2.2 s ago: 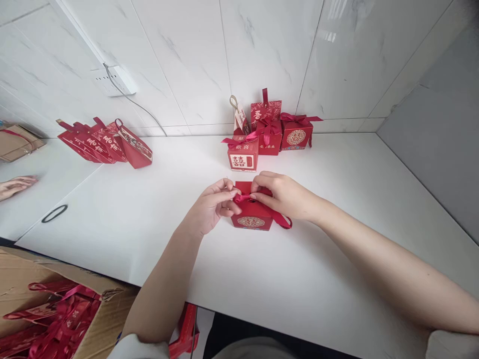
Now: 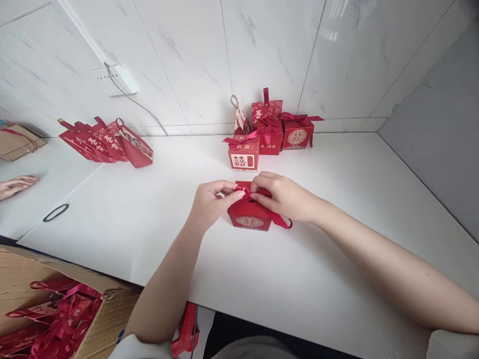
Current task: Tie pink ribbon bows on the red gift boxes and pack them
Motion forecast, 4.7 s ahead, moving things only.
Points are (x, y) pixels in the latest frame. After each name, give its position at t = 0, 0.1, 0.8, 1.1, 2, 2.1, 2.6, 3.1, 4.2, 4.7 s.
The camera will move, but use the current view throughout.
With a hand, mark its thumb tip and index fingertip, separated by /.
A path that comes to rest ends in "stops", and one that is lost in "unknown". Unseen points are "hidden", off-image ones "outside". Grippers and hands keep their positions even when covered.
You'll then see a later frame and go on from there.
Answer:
red gift box with pink ribbon bow: (251, 210) (251, 210) (249, 209) (249, 209) (252, 212) (251, 212) (242, 215) (244, 215) (251, 212) (251, 213)
left hand: (242, 193)/(243, 191) (235, 193)/(237, 192) (227, 190)/(226, 186) (232, 202)/(241, 199) (237, 190)/(235, 188) (244, 208)/(243, 194) (221, 178)/(223, 177) (242, 204)/(240, 201) (253, 194)/(252, 200) (228, 180)/(227, 185)
right hand: (256, 194)/(255, 198) (256, 195)/(255, 199) (257, 194)/(255, 198) (256, 195)/(255, 198) (261, 188)/(262, 194) (261, 189)/(264, 191) (272, 199)/(282, 208) (253, 192)/(255, 198) (258, 178)/(270, 190) (257, 187)/(261, 184)

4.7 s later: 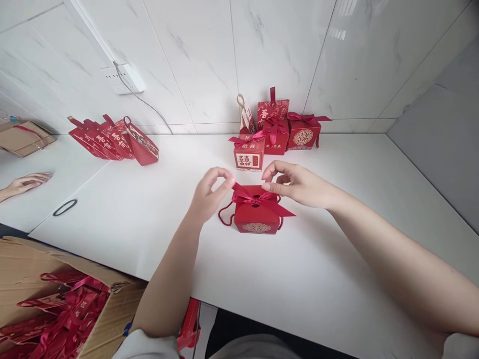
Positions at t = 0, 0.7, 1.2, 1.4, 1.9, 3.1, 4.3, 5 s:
left hand: (234, 178)/(233, 184) (245, 198)/(235, 210) (244, 199)/(236, 209) (242, 187)/(238, 182) (256, 201)/(258, 202) (243, 182)/(235, 203) (229, 177)/(226, 191) (248, 191)/(236, 208)
right hand: (264, 186)/(267, 183) (274, 200)/(289, 208) (275, 201)/(293, 206) (275, 201)/(295, 209) (281, 220)/(292, 228) (258, 202)/(258, 202) (274, 169)/(281, 183) (271, 191)/(287, 195)

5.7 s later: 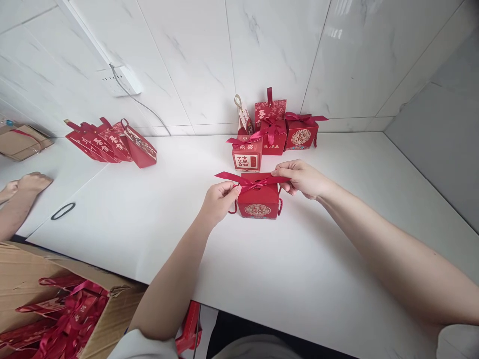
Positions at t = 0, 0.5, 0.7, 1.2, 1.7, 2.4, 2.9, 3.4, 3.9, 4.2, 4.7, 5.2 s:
red gift box with pink ribbon bow: (257, 198) (258, 199) (257, 198) (242, 202) (245, 205) (244, 208) (248, 209) (250, 210) (252, 210) stops
left hand: (242, 187)/(230, 200) (240, 186)/(226, 202) (235, 179)/(227, 177) (237, 192)/(240, 190) (243, 192)/(245, 190) (236, 185)/(229, 201) (234, 192)/(228, 200) (228, 182)/(224, 188) (227, 181)/(221, 188) (226, 178)/(217, 163) (247, 199)/(250, 197) (246, 199)/(248, 198)
right hand: (270, 175)/(282, 182) (265, 172)/(279, 186) (264, 172)/(275, 187) (255, 192)/(264, 202) (268, 194)/(276, 206) (247, 196)/(249, 197) (250, 197)/(250, 199) (254, 197)/(251, 201) (254, 197)/(252, 201) (258, 198)/(258, 179) (275, 201)/(291, 212) (278, 215)/(298, 222)

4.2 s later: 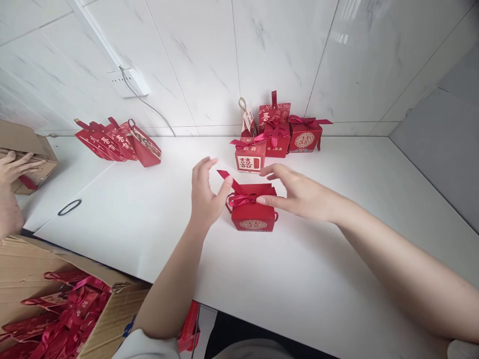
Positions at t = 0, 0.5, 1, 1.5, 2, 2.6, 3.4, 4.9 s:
red gift box with pink ribbon bow: (253, 209) (255, 210) (254, 208) (251, 209) (252, 209) (255, 208) (257, 203) (260, 192)
left hand: (229, 179)/(221, 164) (249, 200)/(253, 198) (248, 200)/(251, 199) (225, 185)/(226, 197) (238, 193)/(231, 206) (240, 191)/(228, 202) (241, 186)/(229, 201) (249, 195)/(247, 181)
right hand: (261, 199)/(261, 180) (277, 203)/(294, 214) (280, 217)/(300, 224) (273, 197)/(274, 188) (269, 202)/(279, 206) (268, 184)/(290, 192) (276, 180)/(290, 193) (291, 164)/(277, 163)

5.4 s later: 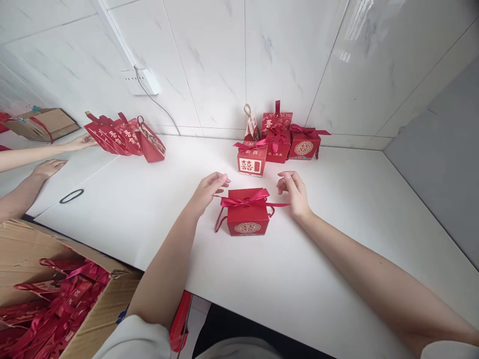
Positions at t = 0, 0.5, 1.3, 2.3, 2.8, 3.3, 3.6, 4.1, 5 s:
left hand: (226, 175)/(228, 184) (230, 195)/(231, 194) (237, 188)/(233, 191) (232, 194)/(237, 194) (247, 208)/(250, 201) (241, 204)/(244, 205) (241, 204)/(244, 206) (239, 199)/(239, 191) (224, 188)/(225, 189)
right hand: (286, 173)/(279, 177) (273, 190)/(261, 195) (252, 221)/(241, 224) (261, 197)/(271, 199) (263, 211)/(272, 225) (262, 212)/(274, 219) (265, 217)/(277, 222) (269, 216)/(274, 222) (262, 195)/(256, 191)

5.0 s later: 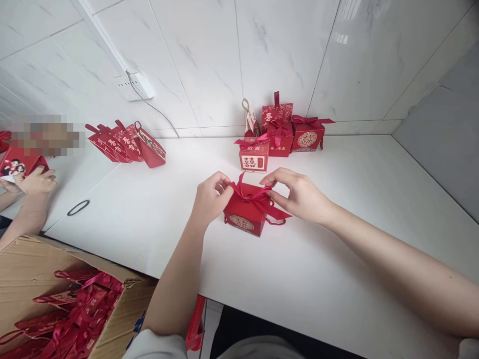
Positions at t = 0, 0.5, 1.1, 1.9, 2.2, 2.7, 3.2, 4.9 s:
red gift box with pink ribbon bow: (246, 210) (247, 211) (250, 198) (249, 197) (252, 190) (257, 184) (257, 186) (255, 188)
left hand: (228, 188)/(230, 189) (231, 191)/(221, 199) (228, 187)/(220, 196) (246, 215)/(243, 175) (251, 192)/(246, 176) (250, 195)/(247, 171) (244, 190)/(244, 174) (242, 189)/(246, 176)
right hand: (270, 193)/(263, 188) (266, 200)/(274, 206) (269, 184)/(280, 194) (282, 170)/(274, 166) (266, 200)/(268, 166) (272, 181)/(261, 171) (271, 185)/(264, 170) unknown

